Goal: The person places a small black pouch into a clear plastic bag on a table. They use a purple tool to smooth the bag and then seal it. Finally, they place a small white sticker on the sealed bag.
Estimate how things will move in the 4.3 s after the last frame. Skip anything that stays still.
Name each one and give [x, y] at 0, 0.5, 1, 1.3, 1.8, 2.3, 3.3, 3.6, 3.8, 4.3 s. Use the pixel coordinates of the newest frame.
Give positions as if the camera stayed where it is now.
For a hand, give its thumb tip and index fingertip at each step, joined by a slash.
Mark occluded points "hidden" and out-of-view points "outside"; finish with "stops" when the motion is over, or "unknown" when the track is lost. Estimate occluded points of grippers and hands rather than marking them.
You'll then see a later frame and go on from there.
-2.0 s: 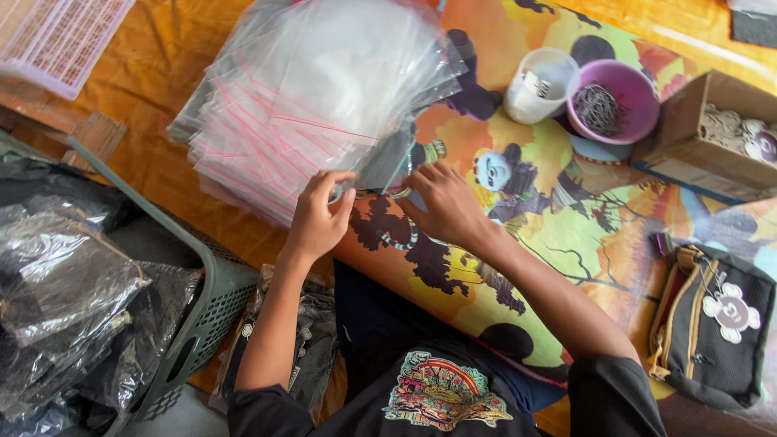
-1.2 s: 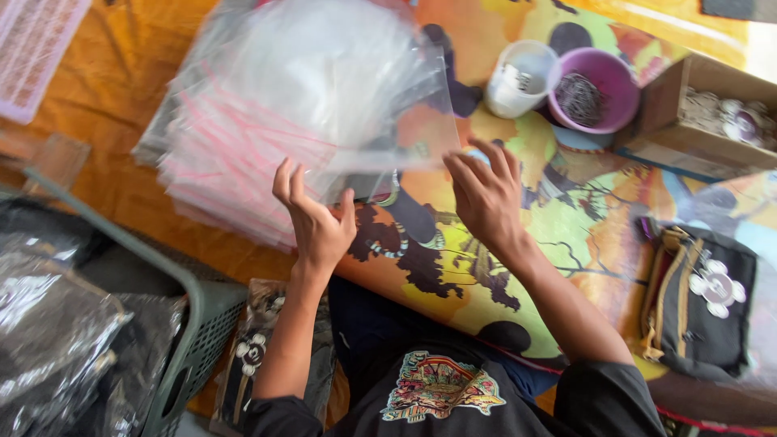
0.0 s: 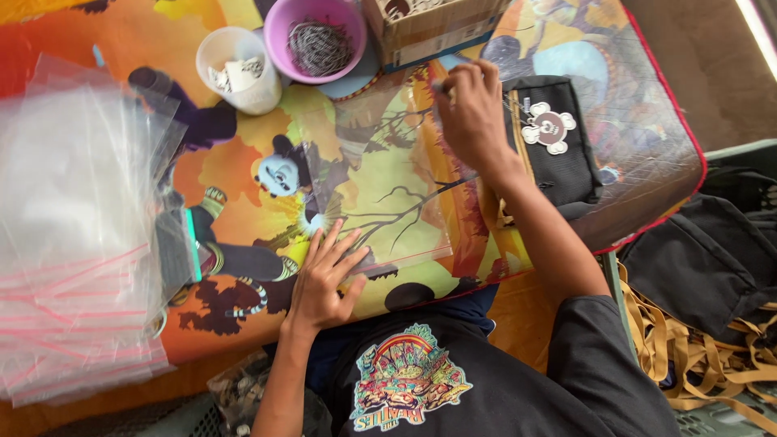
purple long-handled tool: [476, 83] [394, 184] [372, 213] [392, 249] [385, 241] [335, 115] [380, 105] [376, 189] [430, 117] [429, 154]
left hand: [363, 276]/[370, 252] [318, 231]/[323, 205] [303, 228]/[307, 195] [317, 237]/[316, 201] [358, 270]/[323, 207] [357, 274]/[333, 215] [356, 272]/[340, 220] stops
right hand: [434, 94]/[443, 89] [381, 194]/[359, 184] [376, 223]/[357, 217] [388, 256]/[383, 260] [386, 238]/[380, 245] [338, 120]/[332, 125] [375, 134]/[365, 132] [396, 174]/[383, 170] [426, 129]/[416, 114] [430, 161]/[423, 146]

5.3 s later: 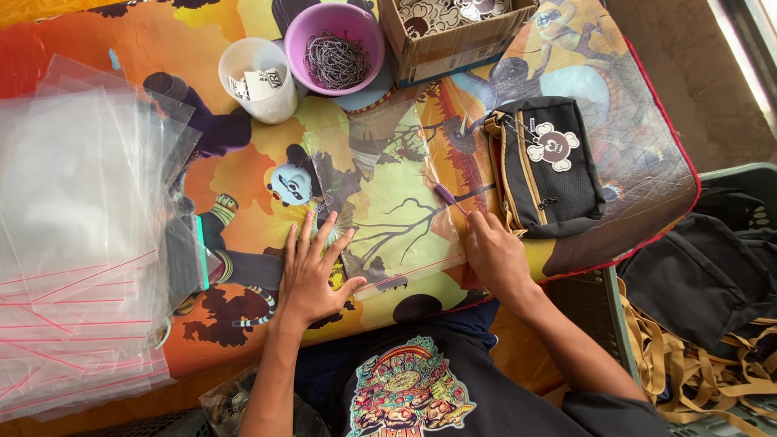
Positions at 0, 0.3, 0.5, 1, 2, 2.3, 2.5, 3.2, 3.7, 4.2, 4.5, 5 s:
purple long-handled tool: [469, 217] [454, 268] [471, 266] [455, 298] [390, 280] [385, 285] [383, 253] [343, 166] [395, 264] [401, 199] [442, 139] [451, 166]
left hand: [370, 282]/[353, 233] [369, 282]/[353, 232] [369, 282]/[353, 232] [366, 279]/[352, 230] [333, 266]/[349, 229] [337, 264]/[346, 228] [343, 280]/[341, 224] [359, 285]/[348, 231] [362, 284]/[325, 217] [362, 283]/[345, 229] stops
right hand: [472, 233]/[468, 222] [458, 280]/[449, 268] [474, 279]/[467, 267] [458, 307]/[452, 300] [399, 288]/[390, 286] [393, 288]/[392, 286] [398, 252]/[399, 257] [347, 166]/[346, 164] [402, 266]/[396, 268] [421, 205]/[412, 210] [442, 150]/[440, 141] [459, 181]/[449, 170]

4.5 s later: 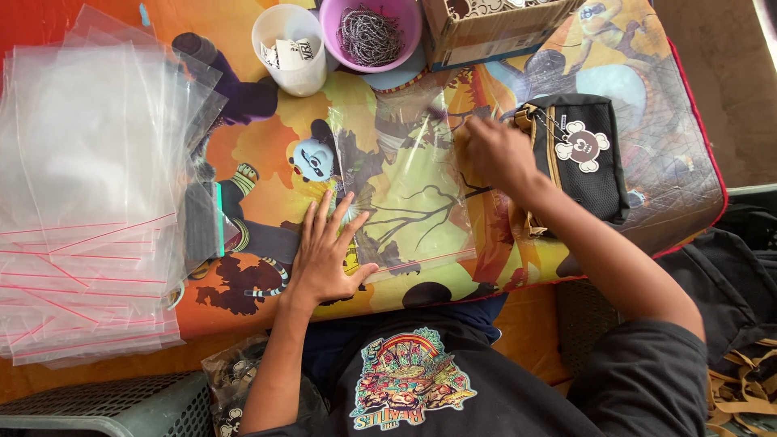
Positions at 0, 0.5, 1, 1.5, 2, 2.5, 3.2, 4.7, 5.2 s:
clear plastic zip bag: [402, 187] [402, 187] [402, 187] [402, 187] [402, 187] [426, 258] [422, 210] [411, 186] [411, 186]
purple long-handled tool: [471, 129] [478, 158] [480, 189] [480, 243] [487, 274] [521, 194] [482, 214] [405, 275] [399, 168]
left hand: [380, 268]/[368, 215] [380, 266]/[368, 215] [381, 267]/[369, 215] [382, 267]/[371, 215] [382, 264]/[380, 230] [350, 214]/[364, 237] [371, 203]/[357, 160] [356, 218]/[362, 188] [366, 246]/[359, 183]
right hand: [469, 140]/[469, 130] [484, 174]/[475, 161] [487, 201]/[481, 191] [480, 255]/[471, 242] [488, 280]/[483, 277] [531, 207]/[528, 192] [486, 224]/[484, 213] [410, 279]/[410, 275] [406, 175]/[403, 173]

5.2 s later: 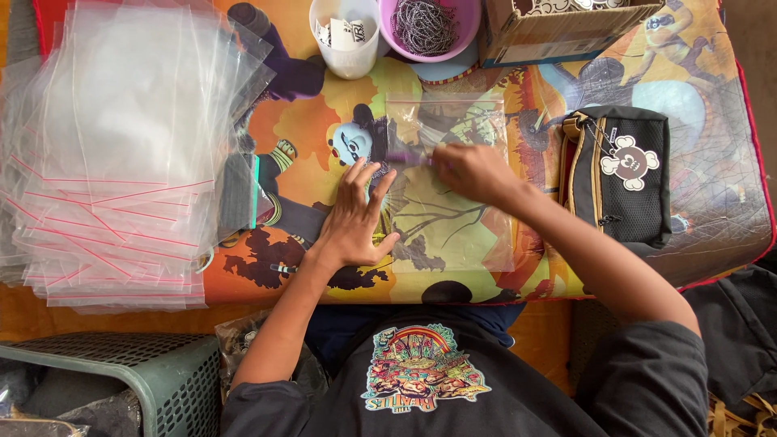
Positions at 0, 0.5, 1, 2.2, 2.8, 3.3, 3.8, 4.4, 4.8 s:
purple long-handled tool: [437, 160] [441, 177] [448, 155] [526, 164] [505, 225] [501, 266] [550, 270] [505, 298] [479, 275]
left hand: [394, 235]/[397, 171] [394, 235]/[406, 190] stops
right hand: [443, 168]/[440, 166] [451, 185]/[445, 184] [450, 167]/[442, 160] [522, 180]/[519, 165] [502, 243]/[499, 226] [506, 276]/[502, 268] [553, 281]/[549, 280] [509, 302]/[510, 301] [479, 285]/[475, 279]

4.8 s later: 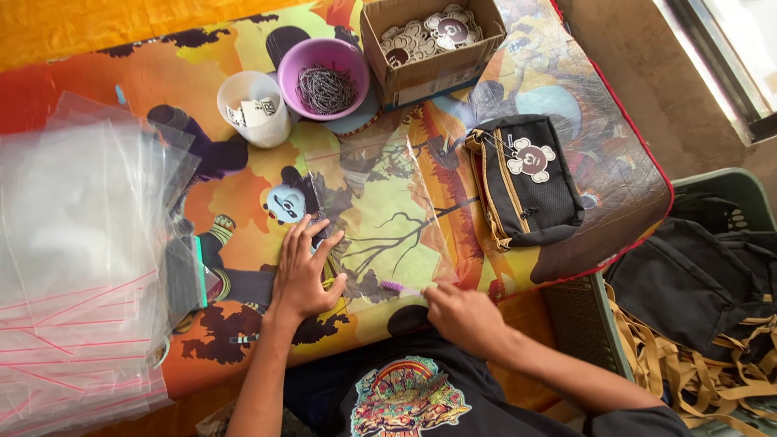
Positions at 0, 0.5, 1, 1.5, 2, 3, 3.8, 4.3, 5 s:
clear plastic zip bag: [380, 218] [380, 218] [380, 218] [380, 218] [380, 218] [380, 218] [380, 218] [390, 264] [366, 217]
purple long-handled tool: [430, 294] [421, 249] [387, 260] [377, 245] [386, 251] [410, 272] [459, 104] [463, 99] [463, 99]
left hand: [341, 279]/[343, 236] [340, 278]/[340, 234] [323, 262]/[337, 235] [337, 288]/[330, 225] [339, 285]/[320, 220] [341, 285]/[344, 233] [344, 264]/[347, 246] [328, 245]/[327, 249] [381, 298]/[376, 284]
right hand: [432, 304]/[428, 299] [422, 257]/[421, 253] [392, 271]/[381, 269] [378, 252]/[373, 249] [393, 259]/[383, 257] [415, 282]/[406, 274] [474, 97]/[458, 92] [445, 255]/[411, 233] [417, 250]/[423, 260]

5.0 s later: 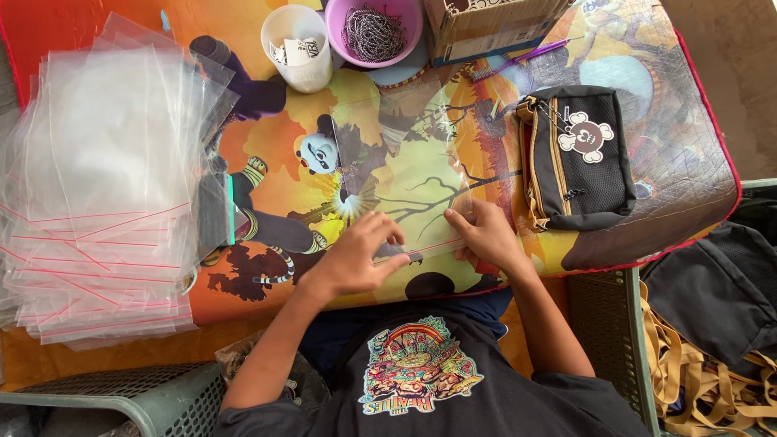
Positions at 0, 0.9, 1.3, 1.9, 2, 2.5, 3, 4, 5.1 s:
small black pouch with tan zippers and tag: [575, 158] [575, 158] [575, 158] [575, 158] [575, 158] [582, 181] [549, 204] [417, 223] [421, 219]
left hand: [407, 258]/[404, 245] [400, 232]/[397, 229] [367, 226]/[368, 225] [416, 247]/[392, 212] [446, 233]/[438, 205] [560, 203]/[530, 167] [523, 167]/[508, 174] [391, 196]/[399, 208] [413, 213]/[407, 205]
right hand: [450, 216]/[454, 228] [440, 221]/[446, 209] [456, 208]/[457, 204] [533, 202]/[544, 194] [596, 182]/[607, 178] [602, 210]/[630, 207] [584, 234]/[605, 210] [420, 213]/[439, 198] [442, 222]/[445, 192]

